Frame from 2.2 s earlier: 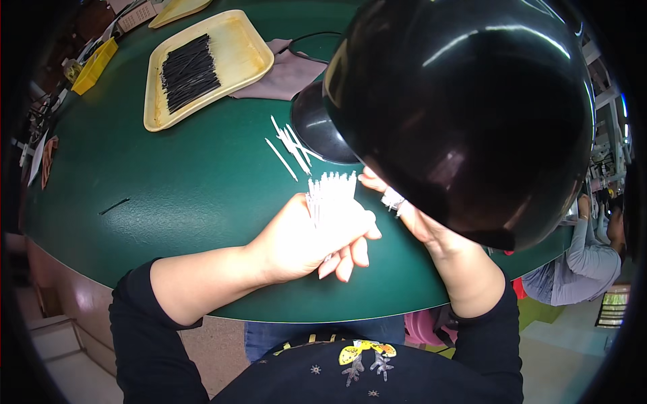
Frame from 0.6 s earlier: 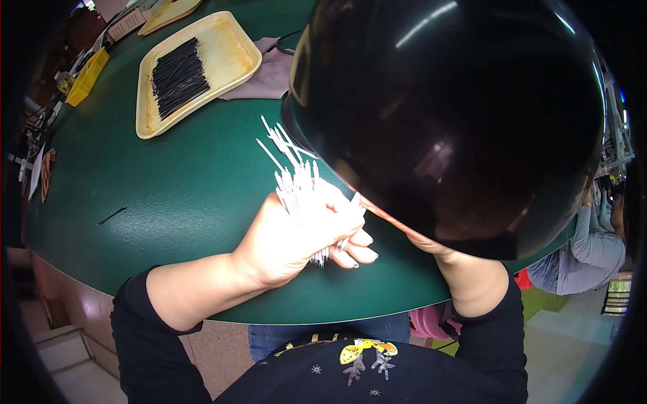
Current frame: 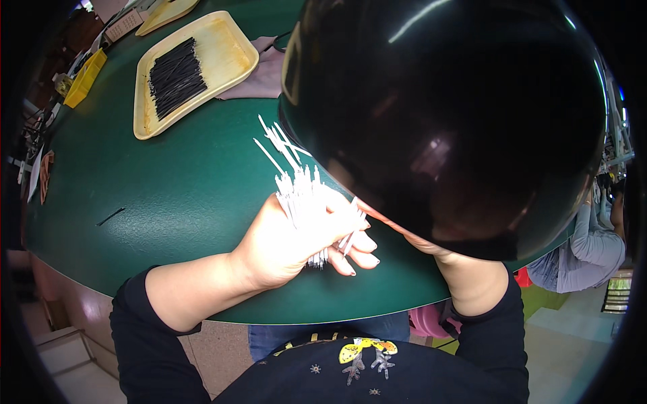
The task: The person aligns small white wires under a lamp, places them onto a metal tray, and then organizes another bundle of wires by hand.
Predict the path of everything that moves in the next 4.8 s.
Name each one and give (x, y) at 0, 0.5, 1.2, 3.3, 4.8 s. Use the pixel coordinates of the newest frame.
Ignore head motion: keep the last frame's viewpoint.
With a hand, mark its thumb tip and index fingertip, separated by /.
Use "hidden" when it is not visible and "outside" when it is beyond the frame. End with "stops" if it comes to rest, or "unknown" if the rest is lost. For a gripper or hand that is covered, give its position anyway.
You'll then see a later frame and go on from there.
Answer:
bundle of white wires: (307, 207) (310, 210) (315, 210) (322, 204) (347, 250)
left hand: (353, 221)/(362, 214) (352, 221)/(358, 218) (353, 223)/(366, 220) (352, 214)/(362, 214) (352, 254)/(357, 248)
right hand: (420, 199)/(395, 211) (413, 201)/(389, 213) (411, 211)/(391, 219) unknown

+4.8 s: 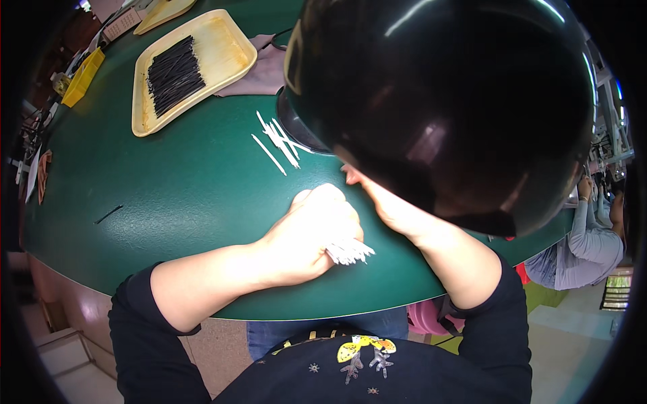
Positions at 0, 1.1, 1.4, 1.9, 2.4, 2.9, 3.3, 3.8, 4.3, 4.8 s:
bundle of white wires: (344, 245) (318, 201) (314, 194) (309, 195) (308, 197) (310, 197) (308, 198) (309, 201) (312, 197) (324, 200)
left hand: (349, 249)/(354, 243) (354, 216)/(362, 230) (358, 210)/(362, 222) (352, 206)/(368, 214) (346, 207)/(359, 216) (347, 209)/(356, 221) (349, 214)/(355, 223) (346, 211)/(365, 216) (349, 210)/(362, 214) (360, 218)/(369, 235)
right hand: (353, 172)/(345, 179) (362, 172)/(350, 147) (367, 181)/(361, 181) (392, 154)/(353, 169) (371, 194)/(361, 177) (371, 196)/(361, 179) (369, 199)/(360, 173) (369, 194)/(354, 187) (387, 167)/(364, 163) (364, 177)/(352, 174)

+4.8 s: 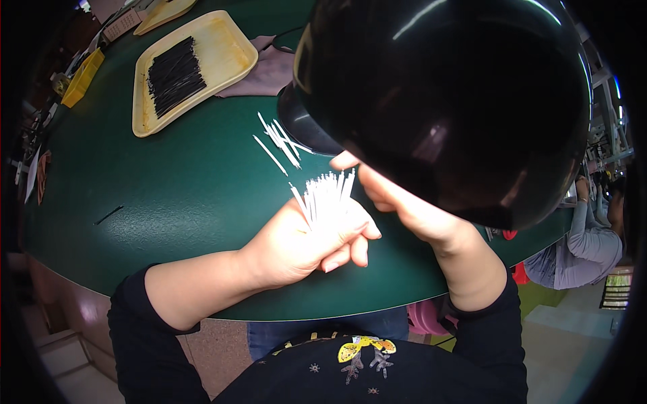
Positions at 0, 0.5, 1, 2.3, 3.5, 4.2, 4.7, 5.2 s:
bundle of white wires: (327, 200) (313, 195) (317, 196) (304, 194) (301, 197) (301, 197) (307, 203) (313, 196)
left hand: (363, 218)/(372, 235) (347, 203)/(353, 216) (352, 210)/(364, 211) (334, 201)/(346, 211) (326, 203)/(338, 215) (320, 201)/(335, 214) (343, 223)/(350, 239) (324, 205)/(325, 211)
right hand: (366, 178)/(353, 175) (393, 173)/(360, 167) (373, 181)/(360, 178) (358, 181)/(341, 177) (353, 180)/(337, 173) (371, 156)/(333, 162) (342, 169)/(323, 160) (376, 154)/(334, 154)

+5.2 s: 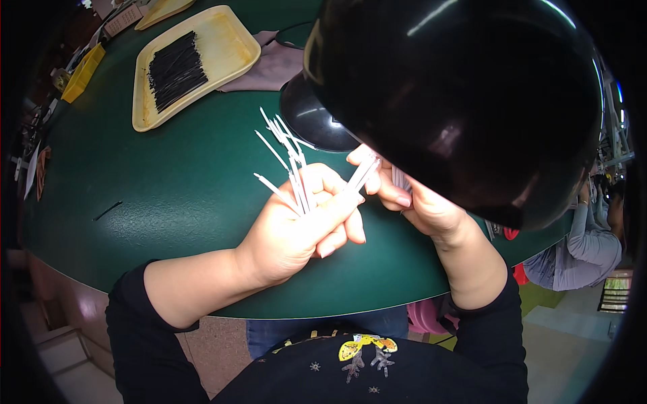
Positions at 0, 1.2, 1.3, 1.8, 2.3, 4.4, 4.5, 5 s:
bundle of white wires: (339, 192) (366, 189) (368, 189) (365, 189) (364, 191) (397, 188) (385, 194) (377, 193)
left hand: (351, 200)/(351, 206) (369, 193)/(380, 206) (370, 194)/(381, 207) (368, 201)/(368, 207) (366, 203)/(361, 205) (388, 214)/(393, 215) (383, 213)/(392, 211) (378, 207)/(390, 205)
right hand: (401, 152)/(358, 151) (401, 175)/(385, 151) (414, 175)/(397, 158) (411, 175)/(397, 139) (392, 159)/(367, 175) (381, 197)/(377, 198) (385, 190)/(377, 189) (378, 186)/(362, 159)

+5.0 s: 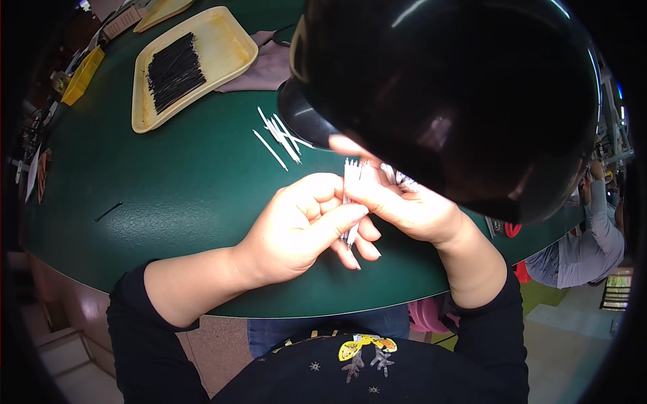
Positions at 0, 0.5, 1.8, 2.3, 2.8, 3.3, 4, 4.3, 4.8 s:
left hand: (354, 208)/(370, 205) (353, 206)/(354, 200) (359, 218)/(360, 217) (352, 211)/(358, 211) (363, 212)/(372, 210) (357, 214)/(358, 214) (361, 214)/(370, 218) (359, 211)/(369, 212) (353, 210)/(368, 209)
right hand: (361, 185)/(344, 157) (366, 186)/(349, 196) (393, 179)/(367, 170) (378, 169)/(350, 160) (372, 187)/(348, 188) (372, 183)/(347, 184) (376, 192)/(351, 193) (374, 188)/(356, 169) (396, 165)/(350, 156)

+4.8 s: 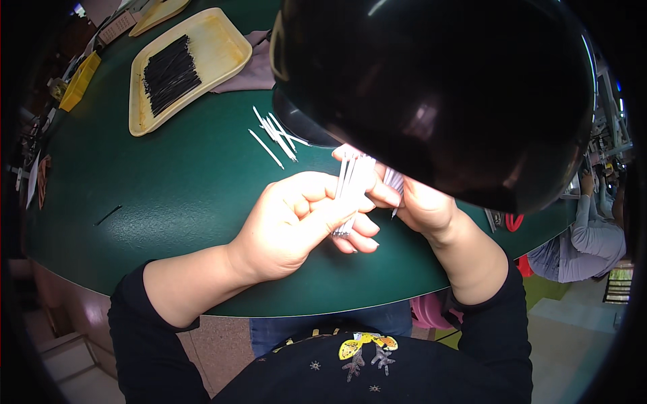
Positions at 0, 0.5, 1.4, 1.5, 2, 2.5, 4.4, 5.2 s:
bundle of white wires: (354, 189) (363, 185) (404, 172) (378, 186) hidden hidden (426, 87) (425, 78)
left hand: (346, 205)/(363, 204) (350, 198)/(363, 207) (362, 258)/(361, 255) (362, 255)/(359, 254) (361, 252)/(362, 250) (355, 248)/(359, 244) (339, 244)/(347, 240) (343, 247)/(351, 242)
right hand: (390, 159)/(344, 151) (357, 161)/(338, 172) (374, 156)/(366, 157) (350, 187)/(356, 189) (420, 70)/(439, 58) (429, 80)/(436, 73) (421, 92)/(427, 89) (402, 75)/(423, 52)

